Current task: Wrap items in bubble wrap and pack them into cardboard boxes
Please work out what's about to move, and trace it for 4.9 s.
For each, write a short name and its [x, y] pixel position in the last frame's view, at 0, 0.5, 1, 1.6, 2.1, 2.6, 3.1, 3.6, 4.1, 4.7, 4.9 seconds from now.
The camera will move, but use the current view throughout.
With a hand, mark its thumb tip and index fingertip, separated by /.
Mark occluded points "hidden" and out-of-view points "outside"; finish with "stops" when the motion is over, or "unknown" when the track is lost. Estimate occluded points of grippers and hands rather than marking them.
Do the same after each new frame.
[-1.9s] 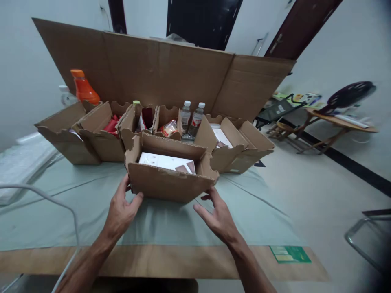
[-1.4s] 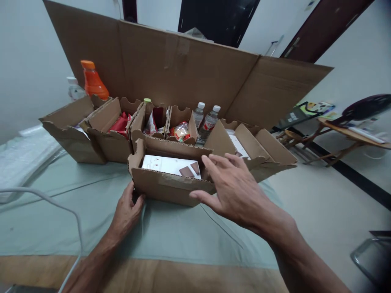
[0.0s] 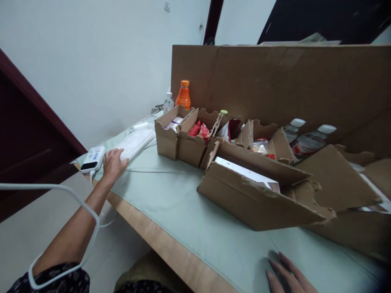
bubble wrap sheet: [134, 144] [133, 145] [137, 141] [225, 251] [219, 249] [221, 247] [201, 252] [180, 230] [180, 216] stops
left hand: [128, 159]/[126, 151] [124, 156]/[122, 154] [133, 155]/[133, 156] [202, 249]/[208, 246] [207, 241]/[213, 235] [189, 217]/[189, 206] [174, 205]/[175, 193] [173, 257]/[184, 235] [167, 246]/[173, 232] [167, 244]/[172, 228] [165, 247]/[174, 242]

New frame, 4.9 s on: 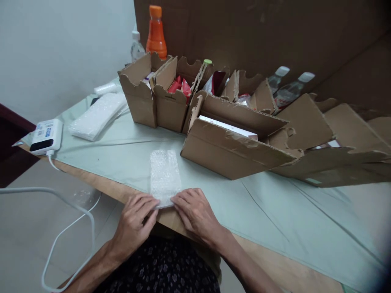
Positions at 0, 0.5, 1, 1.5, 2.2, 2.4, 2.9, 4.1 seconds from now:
bubble wrap sheet: [165, 179] [168, 181] [170, 181] [168, 185] [168, 207] [180, 208] [225, 203] hidden
left hand: [155, 208]/[162, 202] [156, 195]/[159, 189] [158, 206]/[163, 192] [158, 189]/[158, 179] [166, 206]/[163, 193] [174, 208]/[168, 197] [182, 195]/[178, 192] [179, 194]/[180, 187]
right hand: [177, 204]/[169, 202] [180, 210]/[174, 202] [180, 201]/[171, 197] [177, 202]/[171, 194] [179, 210]/[174, 206] [192, 215]/[192, 194] [248, 209]/[246, 210] [357, 153]/[344, 144]

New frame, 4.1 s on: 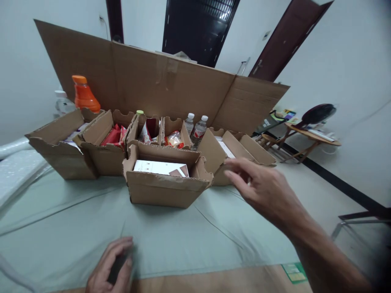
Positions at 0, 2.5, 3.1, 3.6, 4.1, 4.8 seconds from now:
cardboard box with white carton: [166, 176] [200, 207] [208, 191] [213, 186] [215, 176] [204, 151]
left hand: [128, 257]/[130, 246] outside/[192, 265] [198, 283]/[208, 250] [215, 272]/[224, 242] [214, 242]/[216, 221] [157, 248]/[163, 234]
right hand: [225, 171]/[221, 165] [221, 190]/[219, 177] [224, 188]/[214, 174] [220, 193]/[209, 188] [228, 190]/[214, 183] [210, 192]/[204, 184]

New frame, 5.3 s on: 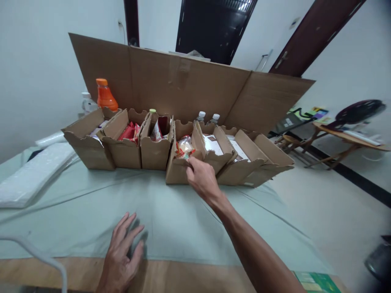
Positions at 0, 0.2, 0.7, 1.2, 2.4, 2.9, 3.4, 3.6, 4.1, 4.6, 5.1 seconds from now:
cardboard box with white carton: [213, 148] [213, 148] [213, 148] [213, 148] [207, 149] [211, 144] [213, 144] [211, 143] [211, 144] [209, 148] [206, 140]
cardboard box with rice cracker packet: [184, 153] [198, 189] [215, 222] [209, 185] stops
left hand: [138, 240]/[145, 229] [135, 239]/[139, 225] [177, 222]/[169, 192] [177, 212]/[170, 187] [169, 208]/[162, 191] [171, 210]/[165, 193] stops
right hand: [188, 168]/[183, 169] [216, 227]/[210, 233] [241, 278]/[243, 243] [232, 209]/[229, 201] [197, 137]/[195, 139] [236, 143]/[227, 142] [232, 147]/[230, 149] [231, 144]/[230, 144] [219, 140]/[209, 134] [205, 140]/[195, 137] [251, 214]/[243, 202]

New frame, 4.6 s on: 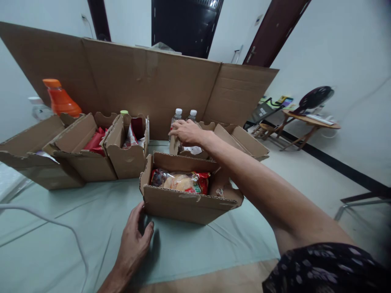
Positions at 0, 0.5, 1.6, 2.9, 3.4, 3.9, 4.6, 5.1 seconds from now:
cardboard box with white carton: [189, 146] [187, 136] stops
cardboard box with rice cracker packet: [186, 190] [186, 190] [186, 190] [186, 190] [186, 190] [196, 186] [195, 182] [195, 182]
bubble wrap sheet: hidden hidden outside [87, 282] [177, 243] [177, 243] [182, 242] [168, 259]
left hand: [150, 220]/[145, 202] [151, 222]/[143, 202] [62, 274]/[61, 241] [22, 269]/[48, 251] [125, 252]/[119, 230] [163, 222]/[152, 193] [148, 251]/[157, 243] [130, 249]/[131, 251]
right hand: [181, 138]/[172, 136] [231, 214]/[223, 200] [112, 251]/[97, 250] [135, 256]/[139, 259] [231, 219]/[225, 215] [222, 207]/[218, 199] [223, 246]/[216, 238] [210, 244]/[207, 244]

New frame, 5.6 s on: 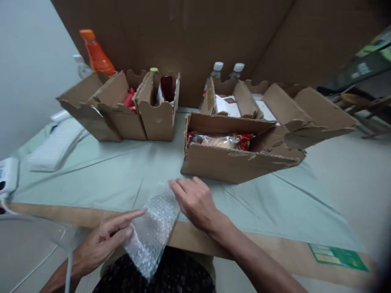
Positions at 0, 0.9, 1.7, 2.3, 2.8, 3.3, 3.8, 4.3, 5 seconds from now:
cardboard box with rice cracker packet: [235, 150] [235, 150] [235, 150] [235, 150] [235, 150] [235, 150] [233, 151] [226, 167] [222, 154]
bubble wrap sheet: [154, 230] [154, 192] [154, 186] [152, 180] [152, 200] [176, 233] [289, 148] [247, 167] [252, 157]
left hand: [133, 225]/[142, 211] [133, 209]/[133, 212] [140, 197]/[144, 188] [139, 189]/[141, 181] [149, 204]/[155, 192] [174, 227]/[176, 214] [197, 163]/[204, 139] [194, 170]/[207, 169] [196, 165]/[187, 146]
right hand: [176, 185]/[168, 183] [160, 228]/[155, 218] [159, 211]/[153, 204] [159, 194]/[152, 188] [160, 208]/[159, 199] [189, 229]/[191, 225] [320, 142]/[314, 140] [257, 159]/[258, 166] [263, 177]/[261, 172]

